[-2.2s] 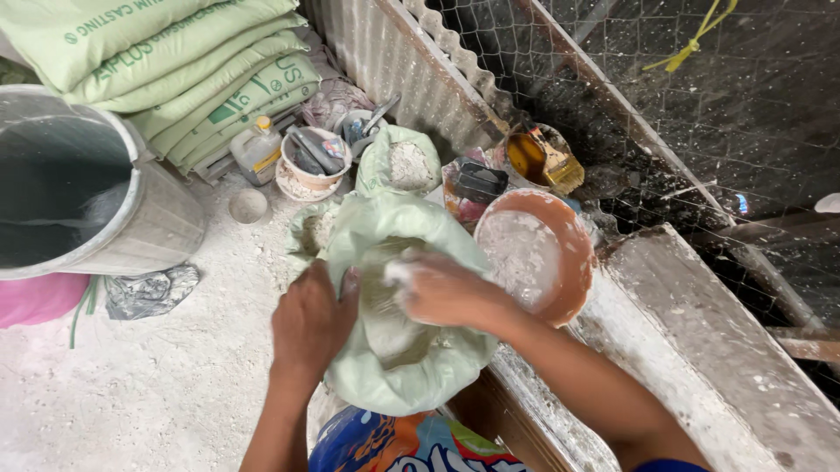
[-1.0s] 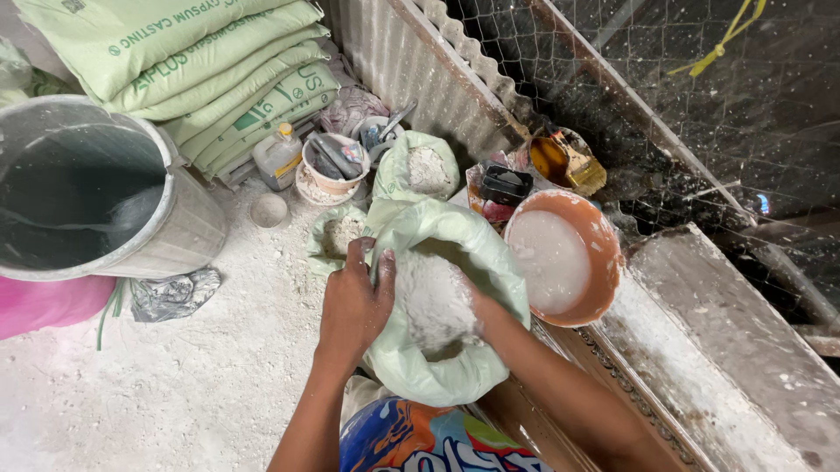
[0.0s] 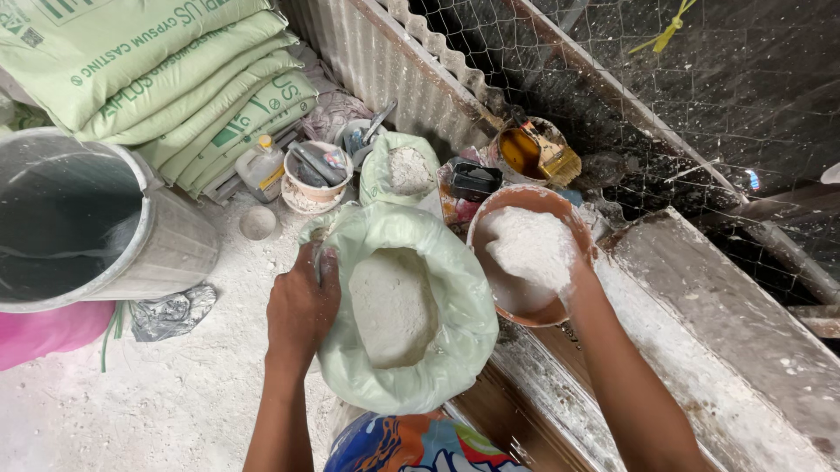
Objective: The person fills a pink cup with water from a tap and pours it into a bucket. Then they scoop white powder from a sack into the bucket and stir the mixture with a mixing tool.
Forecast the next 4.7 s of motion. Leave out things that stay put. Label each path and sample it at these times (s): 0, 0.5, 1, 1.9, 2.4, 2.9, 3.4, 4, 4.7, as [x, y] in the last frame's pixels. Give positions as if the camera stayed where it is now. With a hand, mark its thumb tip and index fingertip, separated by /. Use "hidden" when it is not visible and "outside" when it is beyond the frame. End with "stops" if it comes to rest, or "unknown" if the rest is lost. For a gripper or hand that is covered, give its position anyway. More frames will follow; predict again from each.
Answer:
left hand: [329, 255]/[319, 247] [344, 266]/[325, 264] [335, 281]/[329, 285] [336, 262]/[322, 248] [341, 241]/[335, 217] [346, 236]/[339, 216] [353, 257]/[321, 232] [353, 272]/[327, 252] [340, 290]/[314, 257]
right hand: [510, 221]/[497, 219] [528, 244]/[528, 225] [343, 292]/[346, 265] [379, 318]/[364, 289] [370, 307]/[354, 255] [528, 222]/[535, 209] [491, 263]/[478, 245] [353, 304]/[353, 286] [398, 314]/[399, 305]

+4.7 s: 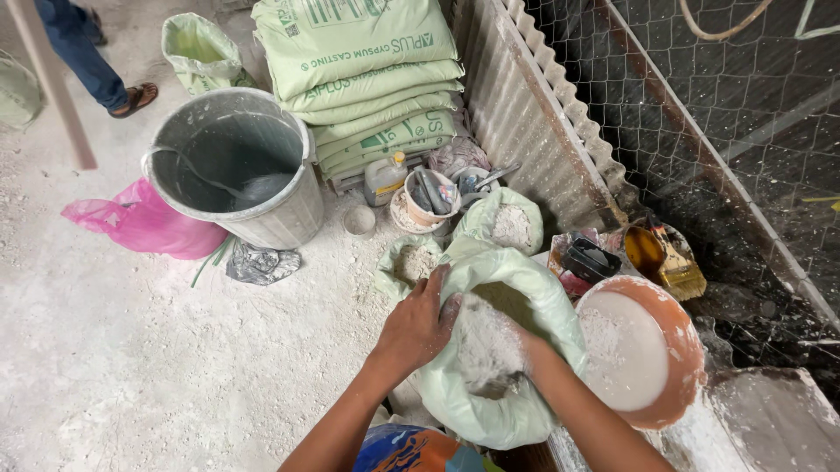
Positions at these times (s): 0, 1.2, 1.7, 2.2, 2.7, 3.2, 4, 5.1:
left hand: [456, 298]/[443, 262] [442, 281]/[452, 251] [452, 283]/[452, 250] [456, 296]/[447, 266] [451, 284]/[443, 257] [458, 277]/[450, 254] [468, 258]/[456, 246] [461, 273]/[456, 258]
right hand: [468, 349]/[469, 341] [623, 330]/[622, 329] [637, 333]/[642, 336] [446, 301]/[449, 276] [443, 365]/[441, 356] [464, 350]/[458, 341] [616, 324]/[622, 306] [466, 323]/[473, 303]

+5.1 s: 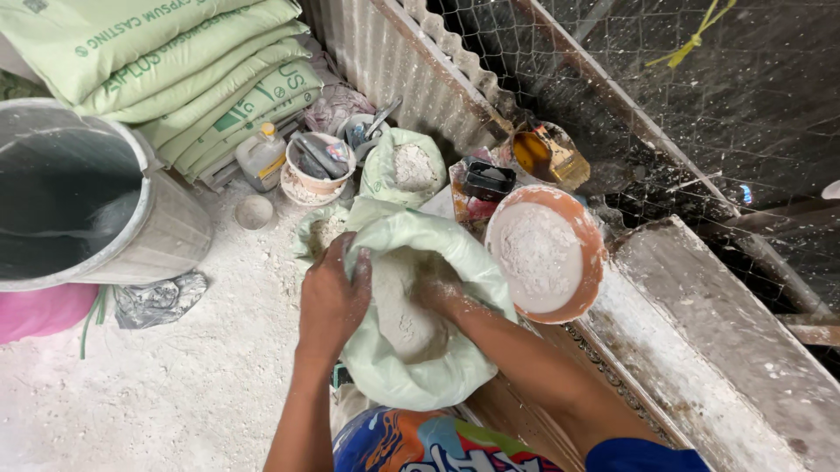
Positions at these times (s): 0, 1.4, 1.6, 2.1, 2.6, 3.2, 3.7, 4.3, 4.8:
left hand: [362, 251]/[352, 237] [369, 243]/[355, 227] [374, 241]/[360, 225] [377, 232]/[364, 220] [381, 232]/[367, 219] [386, 243]/[369, 229] [382, 235]/[370, 224] [382, 234]/[368, 226] [389, 280]/[333, 263]
right hand: [395, 287]/[395, 264] [395, 288]/[375, 309] [395, 276]/[376, 291] [501, 246]/[473, 248] [549, 229]/[546, 223] [370, 312]/[374, 298] [381, 308]/[380, 327] [558, 214]/[541, 213] [521, 249]/[525, 221]

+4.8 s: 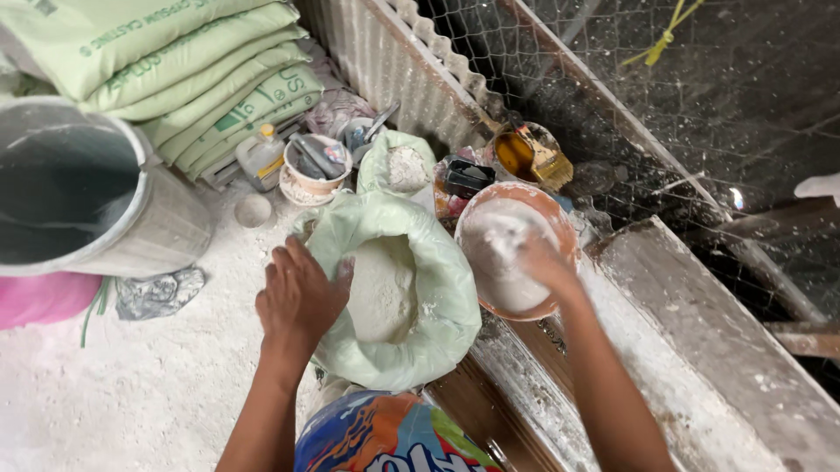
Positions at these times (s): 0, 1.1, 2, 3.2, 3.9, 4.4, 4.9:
open light green sack of white powder: [391, 291] [276, 279] [155, 315] [162, 312] stops
orange mixing bucket: [516, 250] [516, 250] [516, 250] [516, 250] [516, 250] [513, 250] [465, 262]
left hand: [347, 265]/[295, 248] [151, 345]/[148, 322] [109, 324]/[110, 330] [207, 255]/[208, 250] [433, 256]/[435, 245] [465, 239]/[454, 245] [410, 264]/[395, 270]
right hand: [490, 242]/[499, 216] [249, 198]/[235, 170] [125, 283]/[126, 272] [297, 263]/[303, 249] [511, 253]/[511, 253] [565, 237]/[569, 242] [525, 244]/[535, 250]

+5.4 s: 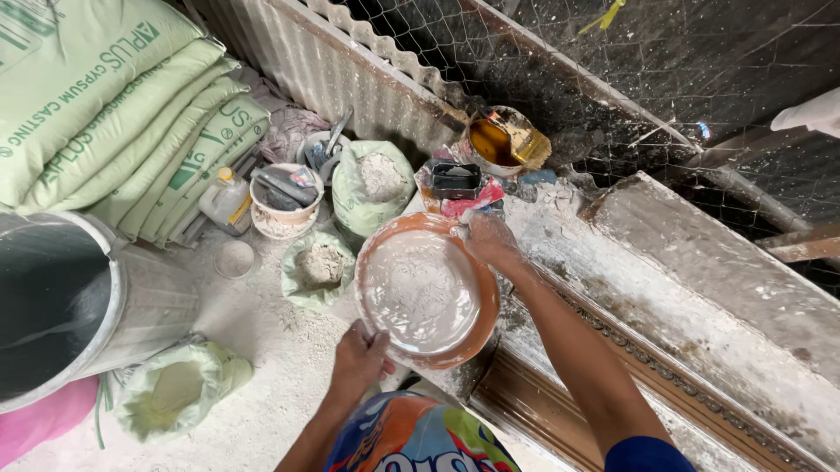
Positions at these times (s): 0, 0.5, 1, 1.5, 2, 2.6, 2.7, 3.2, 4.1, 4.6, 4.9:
orange mixing bucket: [427, 290] [433, 290] [456, 282] stops
bundle of white fiber strands: hidden hidden hidden hidden hidden outside outside outside [31, 314] [75, 393] [52, 387]
left hand: [387, 333]/[382, 340] [360, 329]/[372, 334] [283, 401]/[295, 410] outside/[139, 470] outside outside outside outside outside outside outside
right hand: [456, 231]/[462, 229] [467, 266]/[477, 256] [429, 330]/[433, 308] [289, 394]/[290, 378] [86, 417]/[92, 412] outside outside [36, 355]/[60, 354] outside outside outside

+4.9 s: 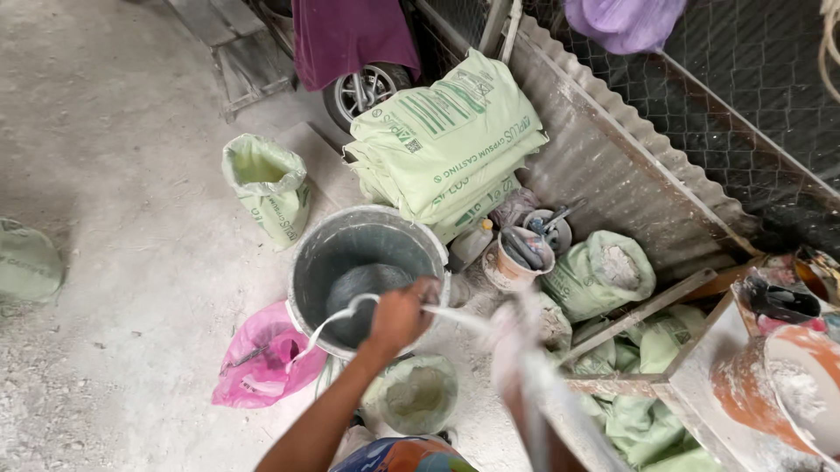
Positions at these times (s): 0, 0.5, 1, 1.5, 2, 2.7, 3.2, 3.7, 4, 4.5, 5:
bundle of white fiber strands: [532, 367] [619, 273] [643, 266] [460, 347] [586, 247] [607, 268] [673, 344] [479, 392] [679, 340] [496, 395] [603, 319]
left hand: [437, 307]/[442, 292] [490, 426]/[505, 410] [512, 386]/[529, 367] [410, 307]/[414, 292] [482, 405]/[497, 392] [487, 430]/[498, 419] [512, 394]/[527, 380] [402, 324]/[420, 296] [518, 406]/[535, 388] [411, 316]/[417, 298] [485, 458]/[505, 454]
right hand: [517, 311]/[496, 301] [618, 208]/[594, 194] [667, 194]/[647, 174] [446, 270]/[431, 268] [565, 158]/[547, 148] [582, 200]/[569, 189] [597, 242]/[587, 231] [453, 298]/[443, 294] [670, 208]/[666, 196] [460, 313]/[452, 308] [569, 222]/[565, 214]

